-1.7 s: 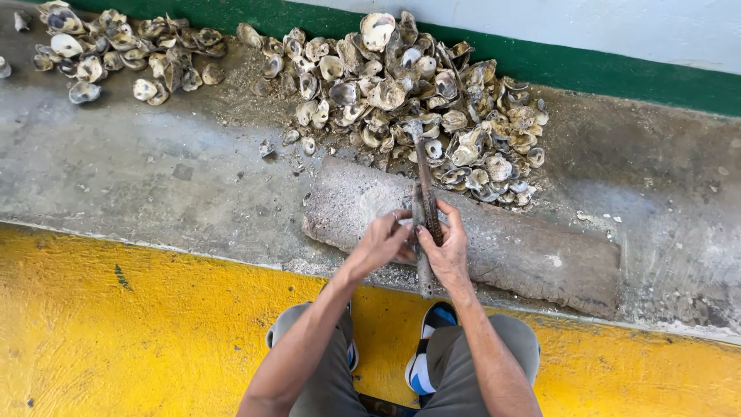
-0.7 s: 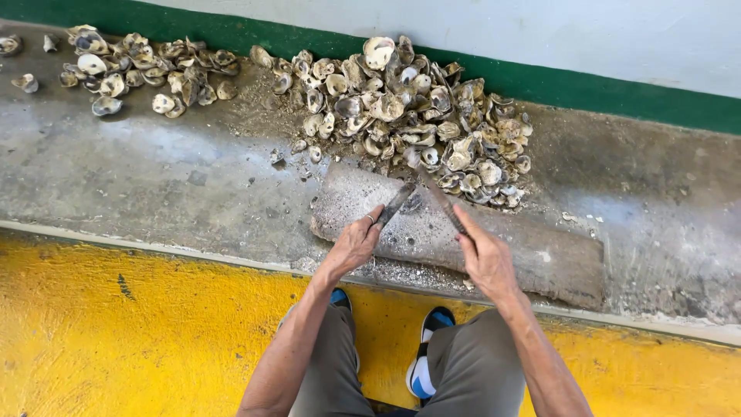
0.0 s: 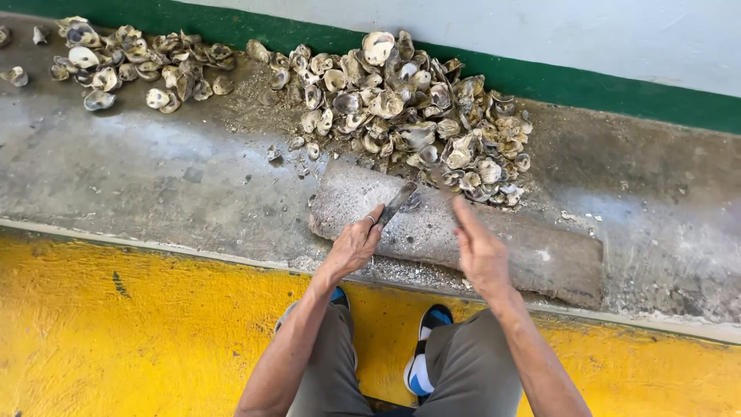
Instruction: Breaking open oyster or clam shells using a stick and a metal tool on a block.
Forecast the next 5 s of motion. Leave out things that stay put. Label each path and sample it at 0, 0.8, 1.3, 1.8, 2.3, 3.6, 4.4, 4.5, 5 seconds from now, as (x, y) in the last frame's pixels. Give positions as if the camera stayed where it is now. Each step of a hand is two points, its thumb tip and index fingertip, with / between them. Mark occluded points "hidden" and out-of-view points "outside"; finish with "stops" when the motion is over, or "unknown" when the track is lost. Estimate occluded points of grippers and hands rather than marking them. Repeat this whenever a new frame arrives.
rusty metal striking rod: (443, 188) (435, 205) (439, 182) (433, 185) (434, 190) (437, 190) (458, 178) (461, 180) (438, 185)
gray stick-handled punch: (393, 207) (398, 211) (432, 239) (432, 247) (431, 246) (433, 248) (444, 238) (445, 238) (431, 240)
dark gray oyster shell: (410, 203) (410, 203) (410, 203) (406, 188) (400, 190) (193, 112) stops
left hand: (378, 224)/(381, 205) (388, 230)/(385, 213) (405, 219)/(402, 211) (393, 181)/(407, 192) (393, 183)/(400, 191) (314, 121)/(315, 112) (393, 228)/(408, 215) (391, 231)/(408, 224) (419, 253)/(420, 225)
right hand: (456, 231)/(458, 202) (442, 242)/(443, 227) (429, 223)/(440, 211) (428, 232)/(437, 214) (427, 234)/(437, 214) (429, 229)/(441, 215) (446, 223)/(459, 209) (447, 222)/(459, 208) (429, 231)/(446, 213)

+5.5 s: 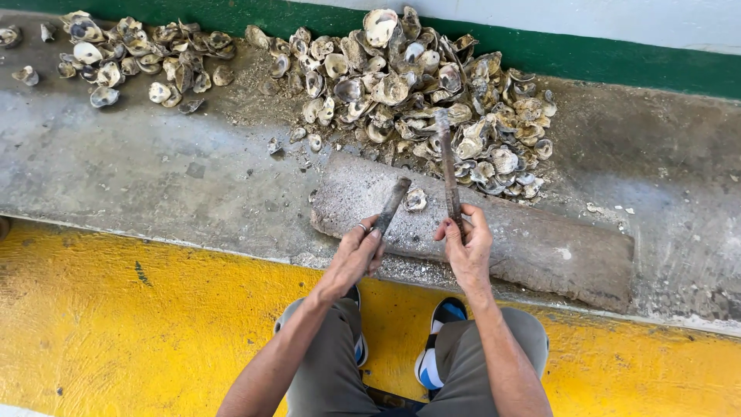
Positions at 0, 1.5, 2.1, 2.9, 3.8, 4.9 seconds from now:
rusty metal striking rod: (449, 176) (434, 202) (445, 191) (438, 209) (432, 190) (447, 197)
gray stick-handled punch: (389, 211) (396, 214) (396, 214) (399, 217) (430, 244) (443, 254)
small cream oyster shell: (416, 199) (416, 199) (416, 199) (416, 199) (416, 199) (288, 128)
left hand: (378, 232)/(380, 214) (383, 230)/(395, 222) (387, 230)/(394, 220) (390, 229)/(393, 217) (406, 237)/(411, 223) (283, 128)/(283, 125)
right hand: (447, 220)/(449, 213) (450, 237)/(446, 205) (468, 232)/(463, 204) (462, 244)/(451, 216) (425, 235)/(436, 217) (437, 242)/(450, 224)

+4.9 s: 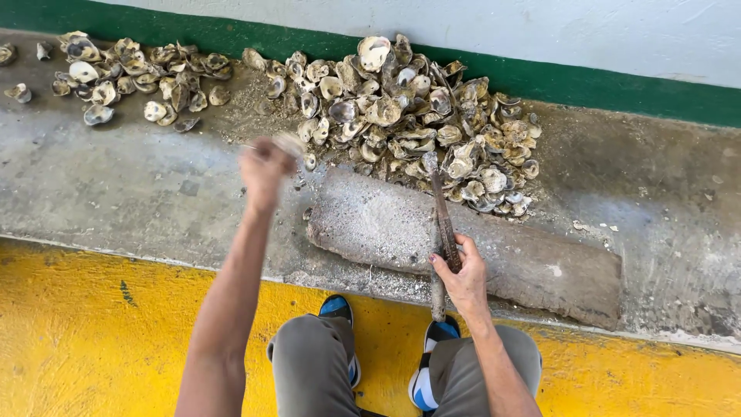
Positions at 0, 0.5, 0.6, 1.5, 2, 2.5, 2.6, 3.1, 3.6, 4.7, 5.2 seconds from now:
rusty metal striking rod: (442, 213) (451, 211) (453, 209) (458, 212) (462, 208) (460, 209) (461, 209) (464, 209) (438, 210) (459, 204) (447, 211)
gray stick-handled punch: (439, 269) (439, 261) (439, 261) (444, 262) (446, 263) (446, 262) (447, 262) (448, 263) (433, 266) (403, 250) (401, 249)
small cream oyster shell: (288, 145) (202, 104) stops
brownish cupped oyster shell: hidden hidden hidden (401, 174) (418, 215) (418, 218) (421, 221) (418, 211) (411, 214) (398, 212) (398, 212)
left hand: (284, 145)/(284, 142) (412, 173)/(414, 169) (417, 174)/(424, 170) (405, 178)/(408, 176) (393, 217)/(393, 204) (399, 217)/(418, 200) (398, 215)/(421, 205) (400, 221)/(424, 206) (395, 217)/(415, 201) (398, 282)/(390, 251) (395, 278)/(388, 249)
right hand: (433, 257)/(446, 239) (438, 251)/(447, 236) (438, 250)/(447, 236) (443, 250)/(451, 237) (445, 248)/(454, 236) (445, 249)/(455, 235) (445, 249)/(455, 235) (447, 250)/(458, 237) (429, 257)/(439, 237) (467, 259)/(479, 229) (460, 265)/(467, 239)

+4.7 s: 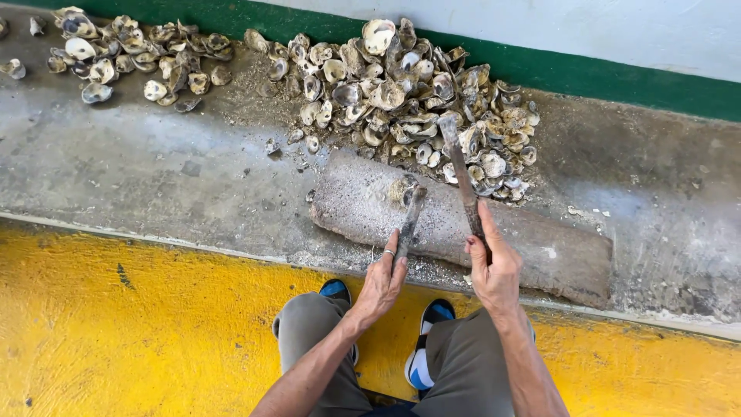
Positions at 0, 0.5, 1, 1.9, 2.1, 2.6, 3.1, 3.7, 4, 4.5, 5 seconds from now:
rusty metal striking rod: (464, 183) (452, 191) (431, 207) (436, 188) (444, 181) (458, 180) (456, 181) (457, 188) (479, 181) (500, 176) (471, 180)
gray stick-handled punch: (408, 229) (406, 228) (402, 231) (435, 243) (437, 240) (446, 240) (444, 239) (452, 246) (459, 237) (473, 230) (451, 239)
brownish cupped oyster shell: (404, 192) (404, 192) (404, 192) (411, 199) (411, 193) (378, 202) (177, 77) stops
small white oyster shell: (424, 153) (424, 153) (424, 153) (424, 153) (424, 153) (424, 153) (424, 153) (424, 153) (424, 153) (427, 153) (416, 197)
left hand: (403, 260)/(394, 231) (399, 257)/(392, 229) (397, 259)/(390, 232) (410, 211)/(417, 179) (420, 207)/(416, 176) (391, 209)/(385, 181) (310, 115)/(310, 102) (273, 176)/(281, 174) (426, 138)/(427, 140) (446, 171)/(446, 167) (402, 200)/(401, 202)
right hand: (472, 236)/(484, 207) (463, 244)/(471, 218) (445, 251)/(446, 220) (428, 233)/(440, 205) (433, 229)/(448, 201) (443, 225)/(459, 198) (441, 223)/(458, 197) (447, 230)/(467, 202) (459, 222)/(478, 199) (474, 216)/(495, 196) (450, 222)/(466, 200)

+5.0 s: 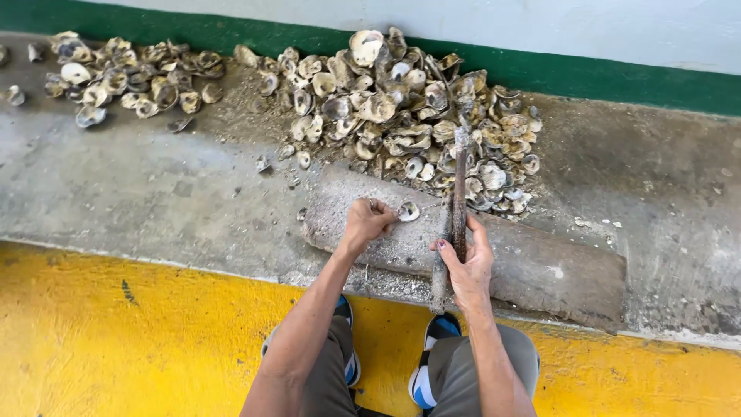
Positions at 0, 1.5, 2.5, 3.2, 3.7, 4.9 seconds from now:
rusty metal striking rod: (460, 197) (401, 207) (420, 232) (406, 222) (421, 206) (456, 195)
gray stick-handled punch: (441, 259) (394, 249) (386, 239) (394, 245) (417, 262) (443, 254)
small white oyster shell: (408, 212) (393, 228) (393, 228) (393, 228) (393, 228) (369, 219)
left hand: (393, 216)/(392, 217) (400, 270)/(386, 239) (383, 255)/(382, 229) (394, 257)/(386, 233) (391, 214)/(378, 198) (384, 234)/(374, 225)
right hand: (439, 242)/(456, 217) (416, 252)/(418, 225) (437, 272)/(434, 242) (412, 260)/(425, 230) (413, 251)/(425, 221) (439, 239)/(454, 216)

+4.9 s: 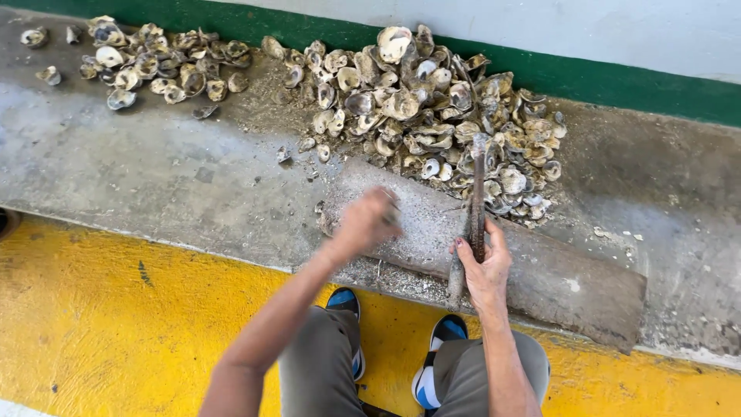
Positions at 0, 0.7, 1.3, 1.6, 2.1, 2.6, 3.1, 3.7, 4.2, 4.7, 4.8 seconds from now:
rusty metal striking rod: (478, 199) (467, 205) (490, 287) (485, 279) (482, 254) (464, 216) (470, 210) (475, 216) (472, 224) (467, 229) (469, 230)
gray stick-handled punch: (461, 257) (455, 262) (471, 347) (465, 345) (467, 317) (456, 276) (458, 268) (459, 273) (458, 284) (427, 250) (423, 231)
pearly gray oyster shell: hidden hidden hidden hidden hidden hidden (447, 124) (429, 219) (428, 232) stops
left hand: (401, 233)/(393, 224) (411, 226)/(400, 169) (410, 221)/(392, 172) (410, 222)/(390, 173) (411, 218)/(387, 171) (433, 144)/(439, 137) (431, 139)/(441, 127) (424, 207)/(421, 193) (441, 273)/(439, 257) (418, 268)/(420, 241) (409, 260)/(412, 235)
right hand: (458, 241)/(474, 220) (452, 248)/(468, 225) (470, 332)/(494, 308) (466, 325)/(493, 300) (466, 303)/(491, 275) (453, 259)/(471, 232) (457, 253)/(474, 229) (458, 259)/(476, 235) (456, 269)/(476, 245) (466, 271)/(470, 249) (470, 273)/(474, 250)

